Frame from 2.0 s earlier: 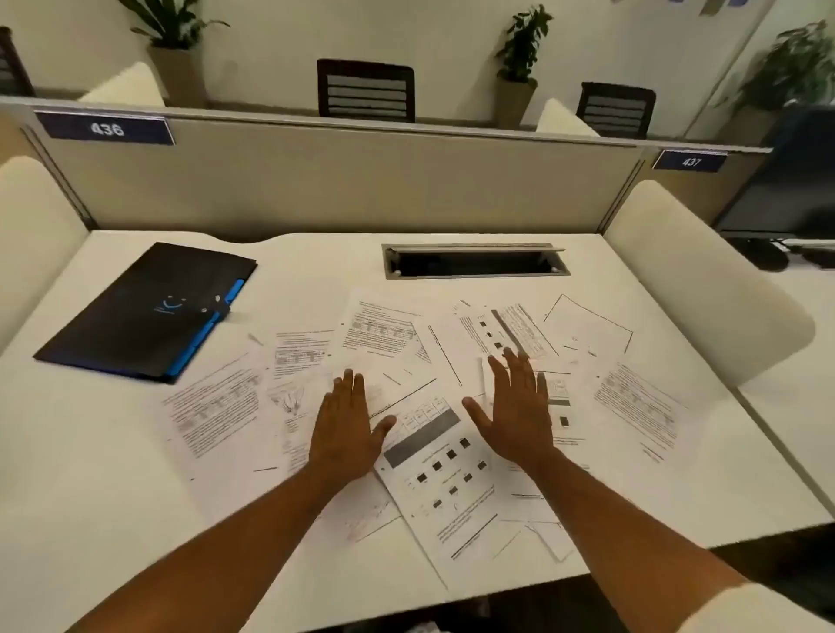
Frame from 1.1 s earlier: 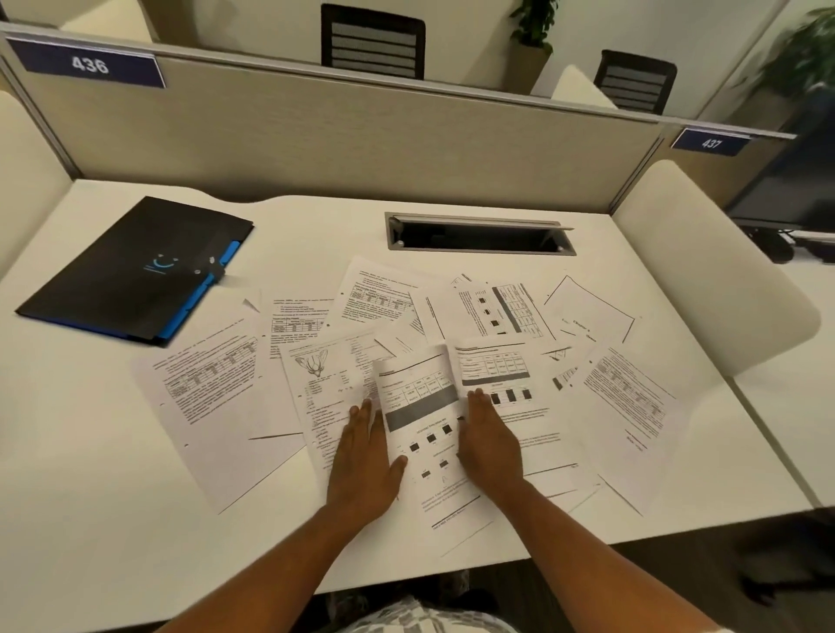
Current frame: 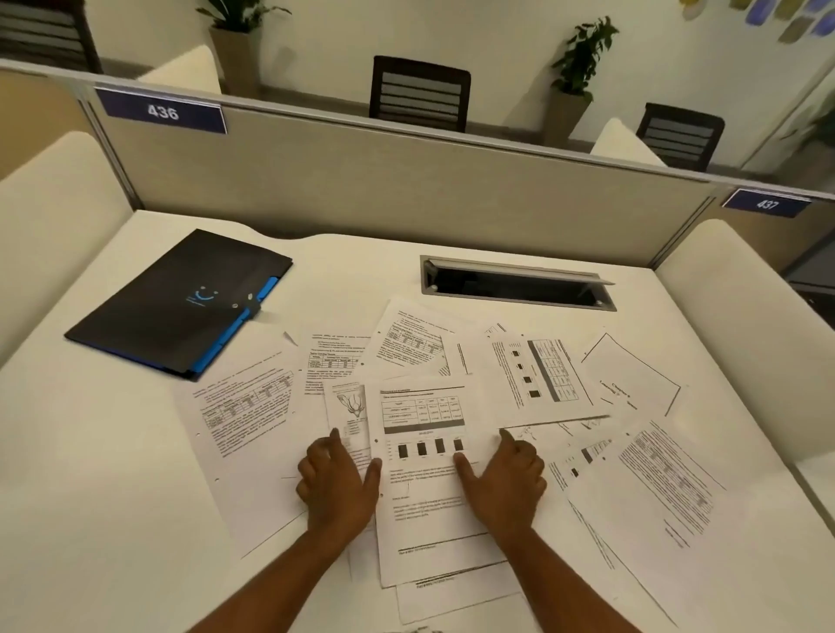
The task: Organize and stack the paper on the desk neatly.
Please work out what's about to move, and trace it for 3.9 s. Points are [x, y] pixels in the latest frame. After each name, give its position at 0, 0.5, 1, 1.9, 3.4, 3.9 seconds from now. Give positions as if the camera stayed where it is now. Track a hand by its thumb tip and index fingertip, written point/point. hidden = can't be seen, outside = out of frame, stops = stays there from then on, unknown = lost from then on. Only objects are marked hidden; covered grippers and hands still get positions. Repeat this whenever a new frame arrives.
paper stack with bar chart top sheet: [434, 472] [418, 486] [384, 467] [398, 445] [489, 394] [546, 411]
sheet with table and bar chart: [522, 373] [522, 373] [522, 373] [522, 373] [522, 373] [506, 353]
left hand: [379, 458]/[331, 429] [390, 457]/[349, 427] [359, 436]/[340, 416] [350, 390]/[343, 384] [407, 390]/[400, 376] [482, 350]/[472, 326]
right hand: [459, 456]/[505, 439] [439, 447]/[452, 436] [448, 440]/[461, 435] [438, 394]/[444, 386] [509, 440]/[512, 432] [559, 444]/[562, 433]

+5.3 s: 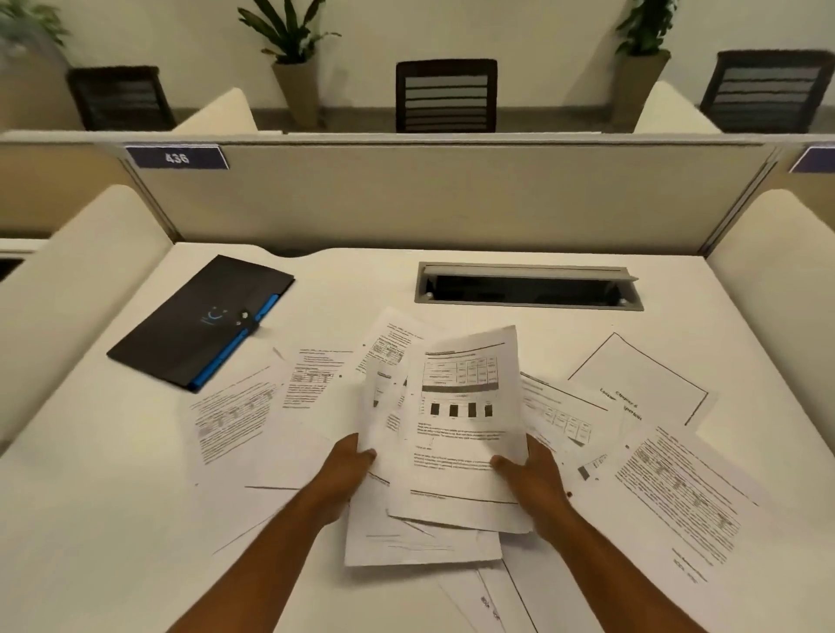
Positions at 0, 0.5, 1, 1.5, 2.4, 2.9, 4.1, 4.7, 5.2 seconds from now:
paper stack with bar chart top sheet: [459, 433] [452, 466] [415, 485] [419, 456] [422, 417] [446, 409] [465, 435] [450, 445] [453, 447]
sheet with table and bar chart: [385, 450] [344, 475] hidden hidden hidden hidden hidden hidden hidden
letter sheet with table: [389, 350] [389, 350] [389, 350] [389, 350] [389, 350] [389, 350] [368, 392] [342, 402] [337, 420]
letter sheet with table: [308, 405] [308, 405] [308, 405] [308, 405] [308, 405] [308, 405] [311, 370] hidden hidden
left hand: [372, 449]/[379, 439] [357, 445]/[362, 447] [370, 460]/[374, 442] [396, 434]/[391, 416] [378, 399]/[370, 378] [395, 423]/[387, 403] [321, 405]/[309, 404] [303, 438]/[267, 416] [299, 450]/[271, 408]
right hand: [493, 452]/[505, 430] [490, 478]/[497, 465] [465, 473]/[479, 462] [456, 442]/[467, 423] [446, 402]/[474, 375] [486, 416]/[491, 406] [499, 443]/[515, 427] [483, 456]/[497, 441] [477, 469]/[490, 450]

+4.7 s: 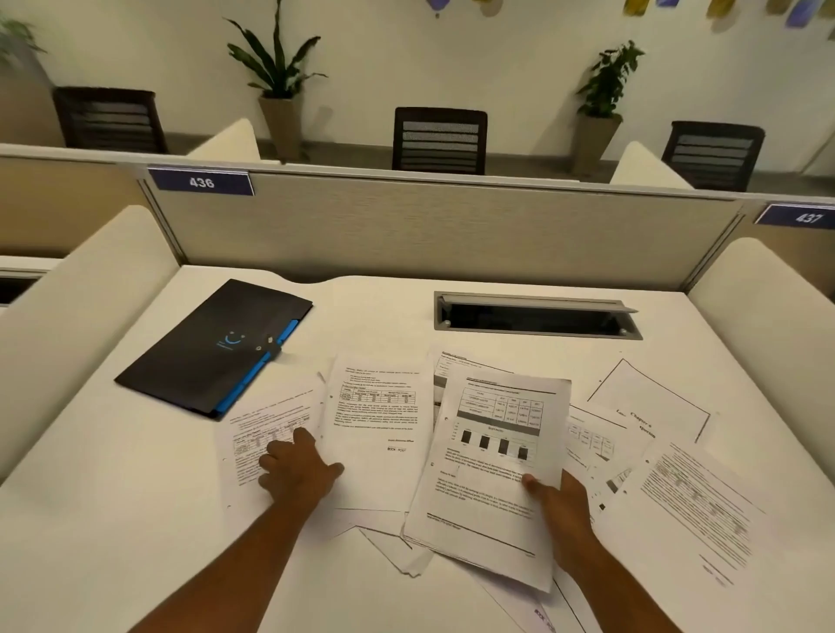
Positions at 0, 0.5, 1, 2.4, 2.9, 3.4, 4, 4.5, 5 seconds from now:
paper stack with bar chart top sheet: [491, 467] [495, 469] [431, 471] [379, 477] [339, 498] [318, 492] [328, 496] [355, 503] [363, 503]
letter sheet with table: [376, 428] [365, 449] [321, 472] hidden hidden hidden hidden hidden hidden
letter sheet with table: [267, 463] [261, 467] [261, 467] [275, 479] hidden hidden hidden hidden hidden
sheet with table and bar chart: [450, 372] [450, 372] [450, 372] [450, 372] [450, 372] [426, 430] [399, 472] [413, 471] [413, 459]
sheet with table and paragraphs: hidden hidden hidden hidden hidden [386, 411] [386, 411] [386, 411] [307, 433]
left hand: [343, 465]/[303, 443] [342, 477]/[308, 435] [329, 476]/[306, 453] [290, 502]/[236, 455] [309, 471]/[287, 457] [286, 491]/[275, 471] [296, 489]/[285, 467] [326, 489]/[311, 455] [338, 477]/[317, 454]
right hand: [527, 477]/[535, 462] [524, 489]/[531, 471] [461, 475]/[466, 461] [405, 476]/[415, 455] [355, 483]/[368, 461] [397, 480]/[429, 438] [422, 469]/[444, 453] [396, 476]/[440, 449] [405, 485]/[420, 453]

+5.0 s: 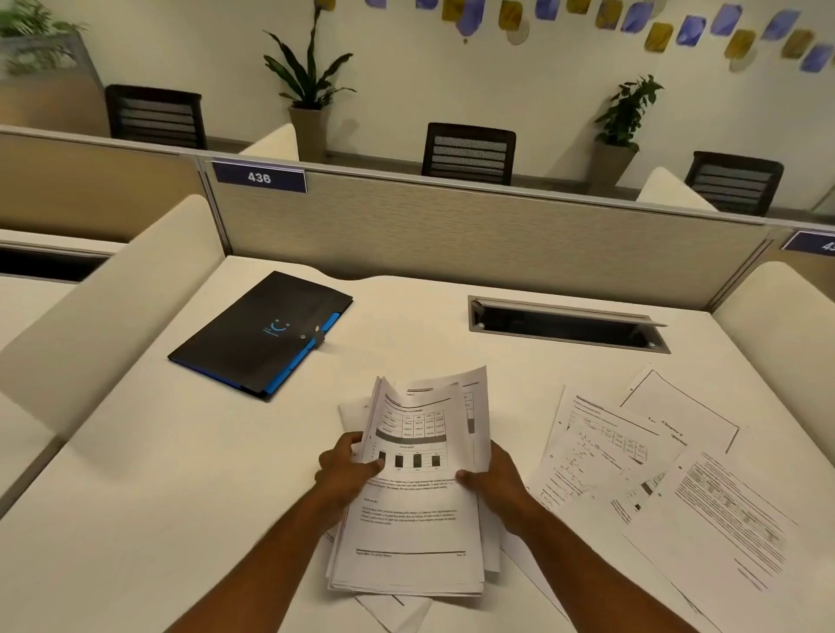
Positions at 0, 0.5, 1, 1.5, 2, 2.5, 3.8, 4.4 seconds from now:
paper stack with bar chart top sheet: [410, 486] [435, 475] [451, 491] [529, 471] [524, 486] [487, 498] [493, 415] [499, 418]
sheet with table and paragraphs: [354, 418] [363, 407] [378, 419] [387, 463] [413, 485] hidden hidden hidden
left hand: [389, 458]/[365, 437] [369, 431]/[386, 438] [398, 444]/[396, 440] [374, 486]/[362, 472] [395, 486]/[363, 479] [446, 495]/[409, 472] [465, 406]/[436, 388] [451, 418]/[441, 400]
right hand: [451, 471]/[463, 443] [488, 460]/[493, 445] [480, 473]/[499, 461] [569, 472]/[573, 461] [561, 466]/[564, 457] [521, 457]/[510, 459] [516, 411]/[545, 381] [530, 407]/[557, 386]

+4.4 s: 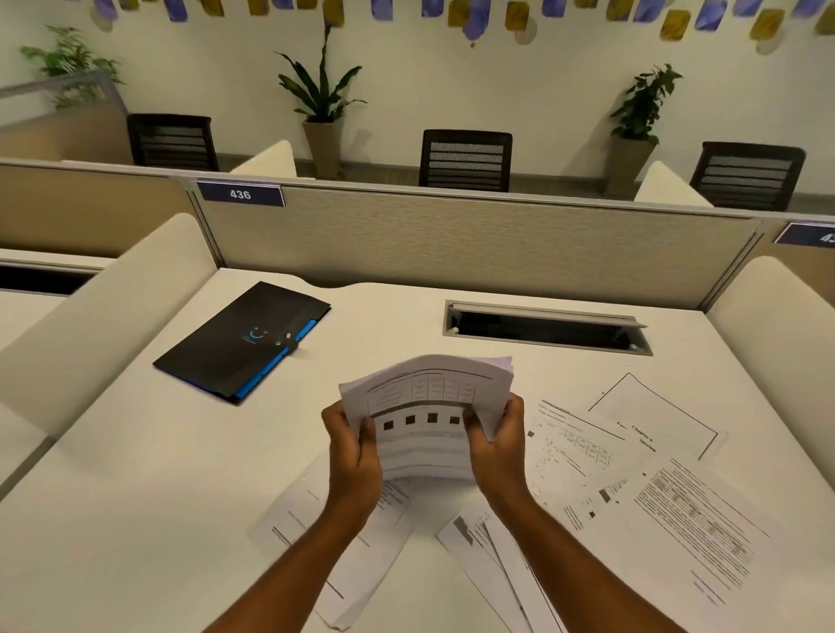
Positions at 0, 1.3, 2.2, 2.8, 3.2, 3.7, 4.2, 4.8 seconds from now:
paper stack with bar chart top sheet: [424, 420] [414, 416] [411, 437] [414, 434] [414, 435] [418, 415] [447, 416] [435, 452]
left hand: [375, 420]/[363, 402] [341, 430]/[338, 412] [354, 452]/[334, 433] [355, 445]/[335, 427] [353, 457]/[333, 438] [365, 437]/[347, 425] [379, 429]/[331, 404] [385, 470]/[383, 443]
right hand: [462, 410]/[487, 389] [501, 426]/[501, 408] [480, 441]/[502, 390] [478, 441]/[502, 406] [471, 449]/[487, 430] [474, 443]/[505, 455] [488, 420]/[498, 402] [469, 468]/[477, 451]

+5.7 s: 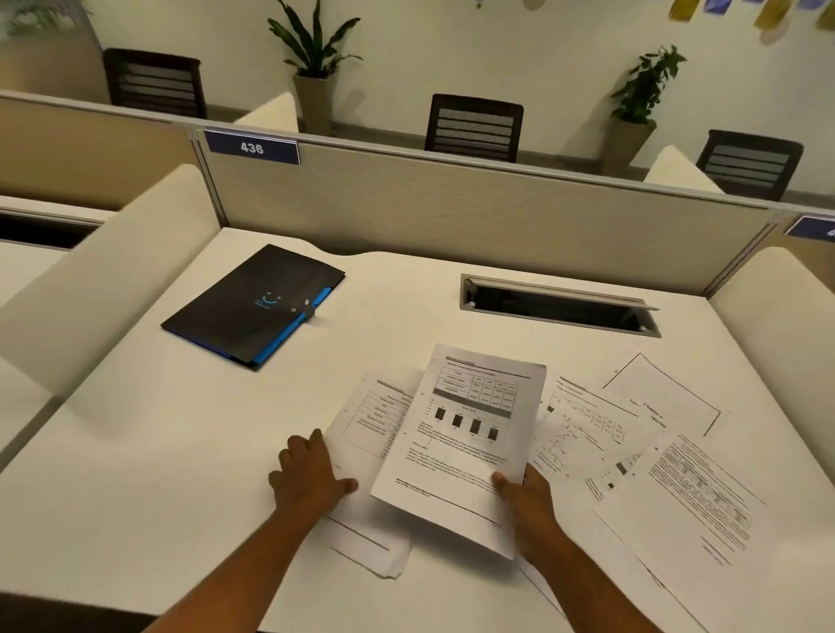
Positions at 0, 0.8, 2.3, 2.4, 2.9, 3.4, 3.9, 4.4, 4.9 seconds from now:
paper stack with bar chart top sheet: [462, 444] [392, 464] [366, 460] [370, 458] [385, 460] [402, 466] [402, 467] [403, 469] [410, 469]
letter sheet with table: [697, 509] [697, 509] [697, 509] [697, 509] [697, 509] [697, 509] [636, 513] [534, 457] [413, 432]
sheet with handwritten notes: [583, 431] [583, 431] [394, 421] [395, 419] [386, 408] hidden hidden hidden hidden
sheet with table and small bar chart: [613, 479] [613, 479] [450, 471] [451, 470] [428, 480] [405, 465] [403, 463] [403, 462] hidden
left hand: [357, 481]/[315, 435] [363, 469]/[349, 454] [374, 425]/[368, 437] [368, 447]/[362, 439] [377, 430]/[365, 435] [374, 450]/[362, 424] [375, 448]/[359, 427] [377, 452]/[365, 435] [381, 461]/[375, 444]
right hand: [494, 473]/[504, 455] [439, 460]/[450, 454] [360, 476]/[382, 438] [369, 457]/[392, 433] [442, 459]/[484, 437] [511, 457]/[552, 446] [541, 495]/[564, 486] [512, 489]/[505, 452] [379, 506]/[389, 480]

